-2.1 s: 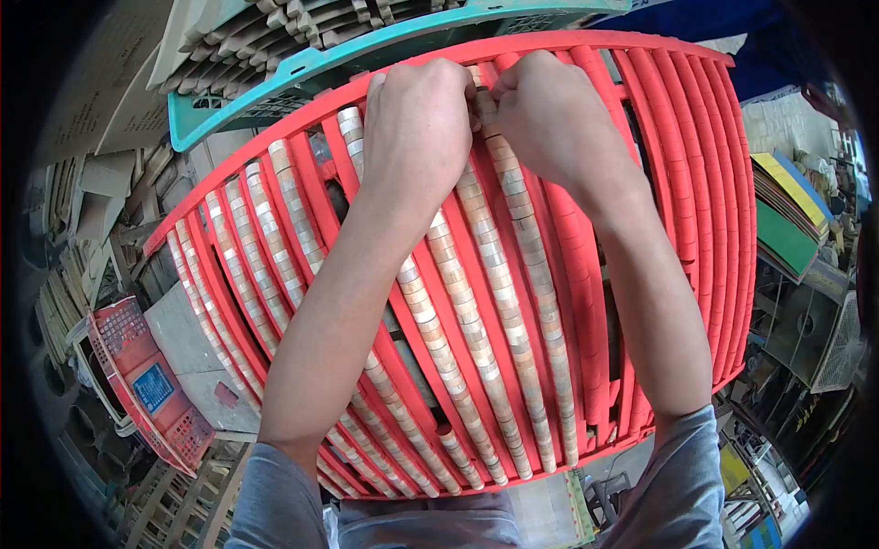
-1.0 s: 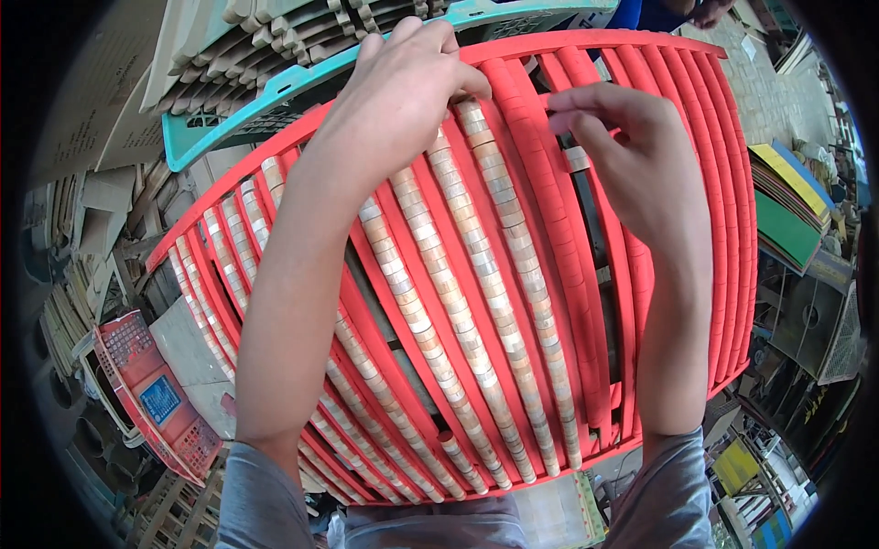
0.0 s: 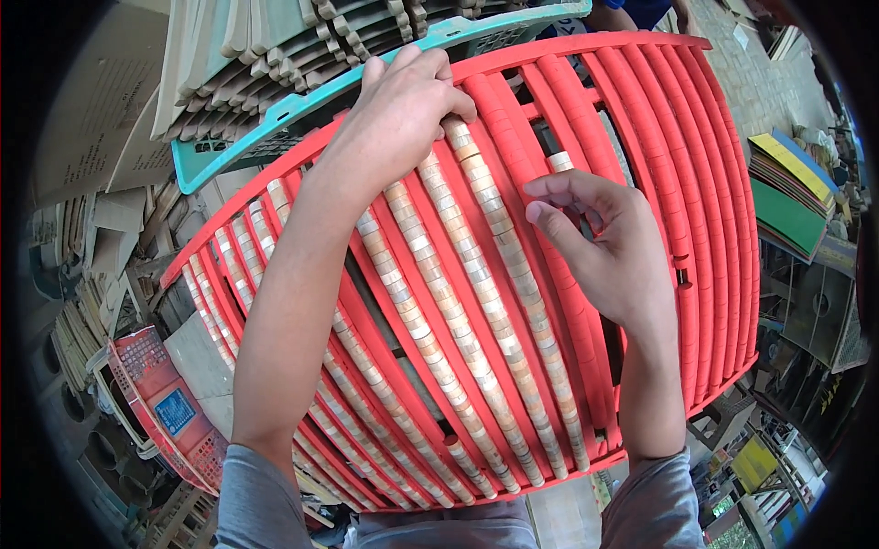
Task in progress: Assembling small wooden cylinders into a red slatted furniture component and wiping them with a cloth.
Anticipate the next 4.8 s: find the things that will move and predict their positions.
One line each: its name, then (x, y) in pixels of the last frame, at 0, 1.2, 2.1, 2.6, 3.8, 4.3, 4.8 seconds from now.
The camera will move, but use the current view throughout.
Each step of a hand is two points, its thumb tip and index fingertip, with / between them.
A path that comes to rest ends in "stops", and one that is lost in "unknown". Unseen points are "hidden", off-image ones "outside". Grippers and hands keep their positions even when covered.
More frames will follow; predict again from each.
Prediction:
left hand: (434, 121)/(459, 112) (442, 118)/(462, 101) (362, 310)/(355, 296) (344, 336)/(338, 324) (332, 356)/(326, 345) stops
right hand: (537, 211)/(538, 198) (555, 217)/(553, 202) (447, 100)/(464, 91) (456, 95)/(472, 88) (464, 84)/(477, 79) (455, 89)/(477, 87) (456, 85)/(482, 82)

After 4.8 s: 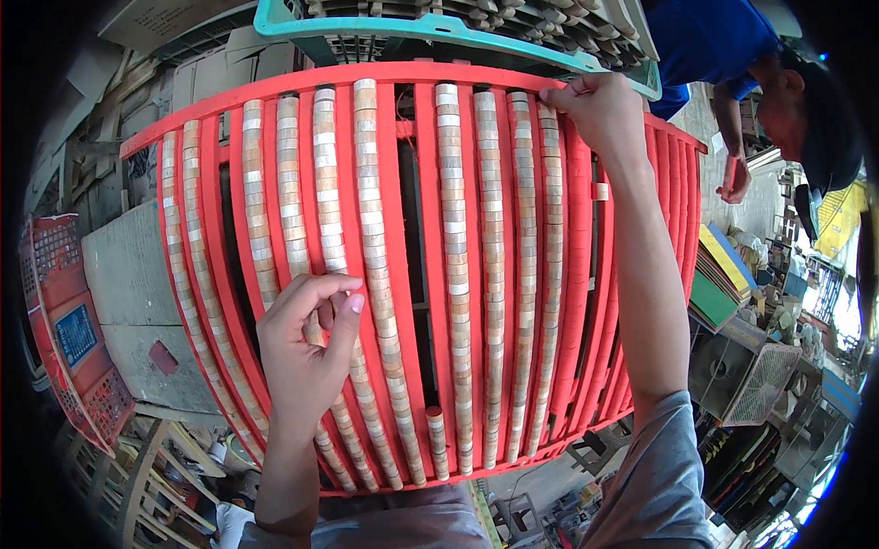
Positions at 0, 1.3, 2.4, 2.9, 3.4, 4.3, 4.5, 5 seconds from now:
left hand: (355, 298)/(356, 283) (359, 299)/(355, 283) (358, 304)/(357, 288) (354, 303)/(352, 286) (375, 287)/(374, 269) (529, 91)/(542, 83) (533, 89)/(536, 85) (528, 83)/(531, 69)
right hand: (549, 96)/(567, 105) (544, 114)/(573, 98) (542, 95)/(558, 102) (545, 108)/(567, 112) (544, 110)/(564, 110) (598, 243)/(603, 235) (618, 296)/(622, 286) (624, 376)/(624, 370)

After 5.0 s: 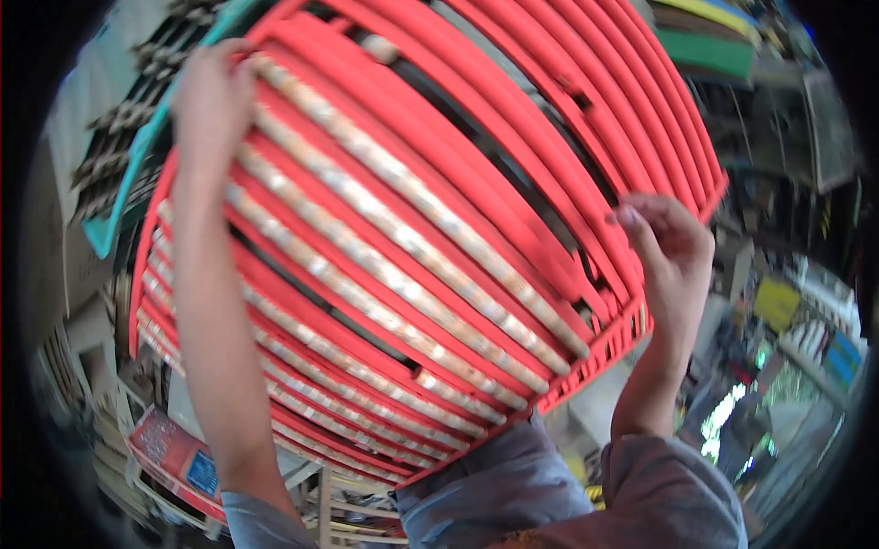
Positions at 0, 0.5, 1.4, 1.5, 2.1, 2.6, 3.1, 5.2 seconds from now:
small pale wooden cylinder: (379, 49) (379, 49) (379, 49) (379, 49) (379, 49) (379, 49) (309, 93) (329, 353)
left hand: (245, 57)/(243, 45) (316, 397)/(298, 385) (354, 441)/(333, 433) (353, 440)/(327, 432) (360, 436)/(327, 427) (357, 435)/(323, 423) (321, 421)/(292, 388) (321, 370)/(312, 356)
right hand: (624, 213)/(623, 203) (588, 211)/(592, 192) (262, 46)/(280, 24) (268, 43)/(278, 26) (270, 49)/(281, 31) (372, 15)/outside (319, 113)/(298, 84) (273, 38)/(272, 28)

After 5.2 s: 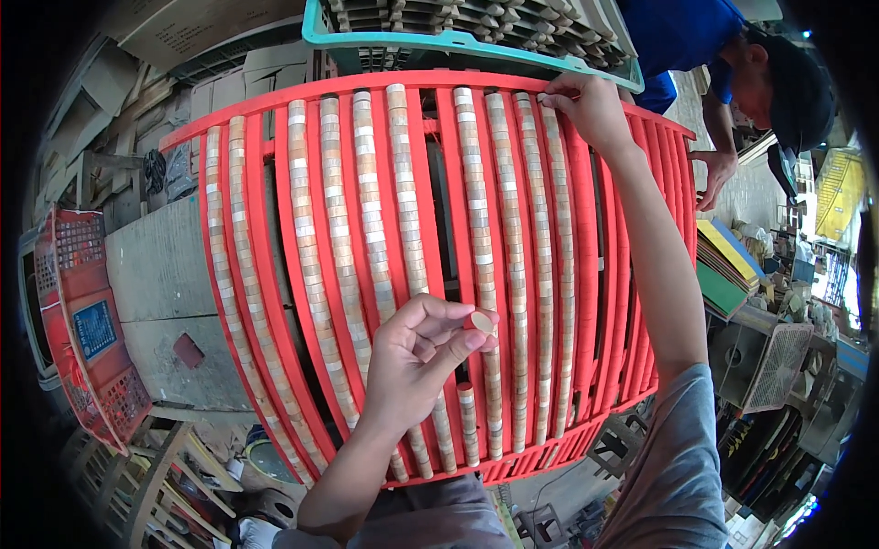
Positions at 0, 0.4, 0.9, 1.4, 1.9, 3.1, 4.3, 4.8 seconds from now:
small pale wooden cylinder: (482, 323) (473, 322) (465, 322) (463, 326) (459, 327) (476, 304) hidden (566, 354)
left hand: (476, 330)/(472, 315) (466, 330)/(462, 313) (460, 333)/(455, 313) (457, 334)/(452, 318) (453, 335)/(448, 319) (469, 313)/(466, 291) (506, 169)/(524, 171) (562, 357)/(554, 317)
right hand: (547, 97)/(548, 89) (547, 94)/(552, 93) (543, 95)/(569, 86) (545, 93)/(569, 86) (541, 92)/(569, 82) (534, 94)/(561, 86) (590, 315)/(594, 301) (566, 374)/(584, 339)

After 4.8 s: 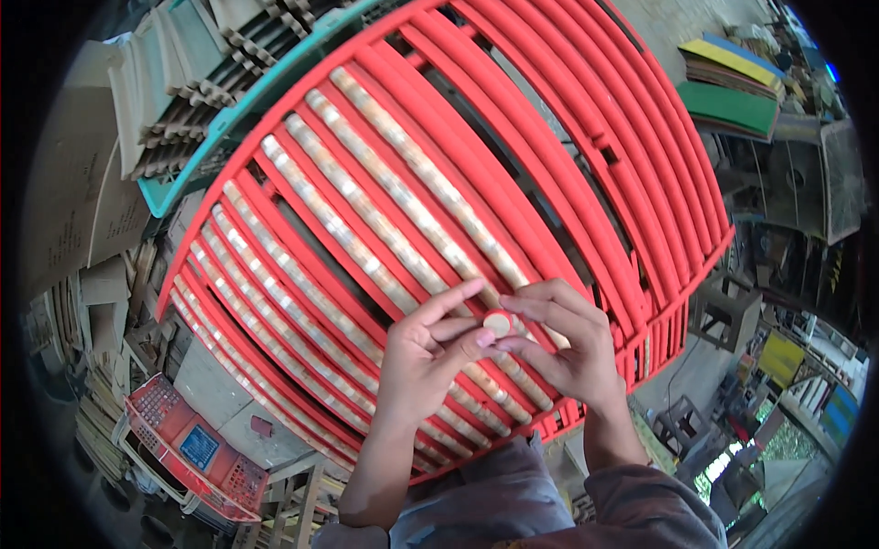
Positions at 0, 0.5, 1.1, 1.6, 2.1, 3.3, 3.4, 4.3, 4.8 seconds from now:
small pale wooden cylinder: (497, 324) (515, 419) (595, 370) (588, 385) (557, 399) hidden hidden hidden hidden
left hand: (488, 332)/(477, 282) (505, 420)/(498, 369) (446, 477)/(449, 456) (467, 476)/(468, 454) (503, 463)/(506, 449) (488, 513)/(490, 498) (471, 522)/(470, 506) (426, 514)/(432, 498) (380, 514)/(391, 502)
right hand: (507, 345)/(506, 302) (510, 438)/(511, 413) (582, 380)/(596, 362) (588, 390)/(596, 371) (564, 402)/(559, 387) (581, 426)/(583, 407) (581, 434)/(583, 416) (566, 457)/(572, 442) (593, 365)/(594, 353)

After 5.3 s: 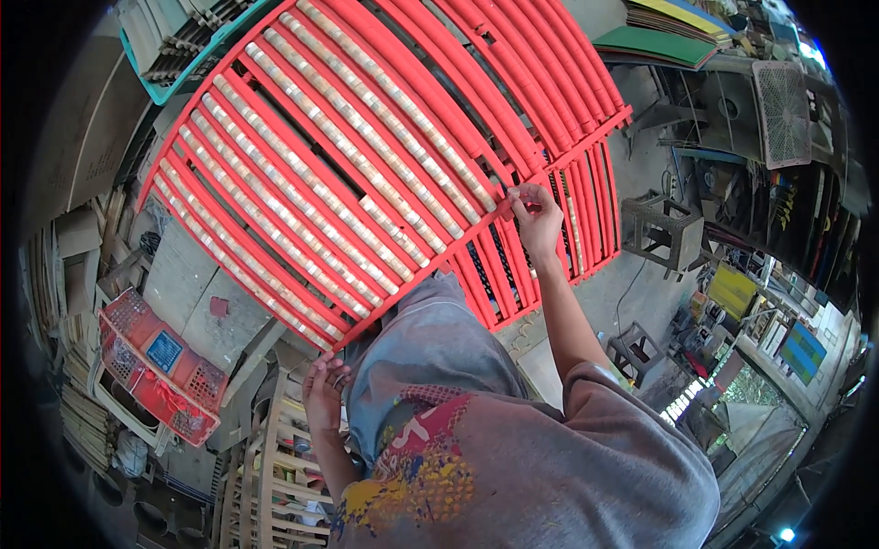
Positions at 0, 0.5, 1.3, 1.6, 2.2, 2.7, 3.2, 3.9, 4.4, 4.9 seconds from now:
left hand: (318, 363)/(328, 352) (307, 372)/(315, 360) (299, 372)/(306, 360) (302, 372)/(309, 359) (308, 371)/(312, 359) (311, 372)/(314, 359) (308, 373)/(313, 360) (305, 370)/(309, 360) (301, 361)/(306, 348) (302, 372)/(306, 359)
right hand: (514, 198)/(520, 189) (506, 197)/(508, 192) (499, 193)/(512, 176) (499, 192)/(512, 174) (499, 193)/(515, 173) (519, 190)/(510, 182) (504, 189)/(501, 186) (504, 194)/(517, 174) (504, 193)/(518, 165) (480, 156)/(469, 120)

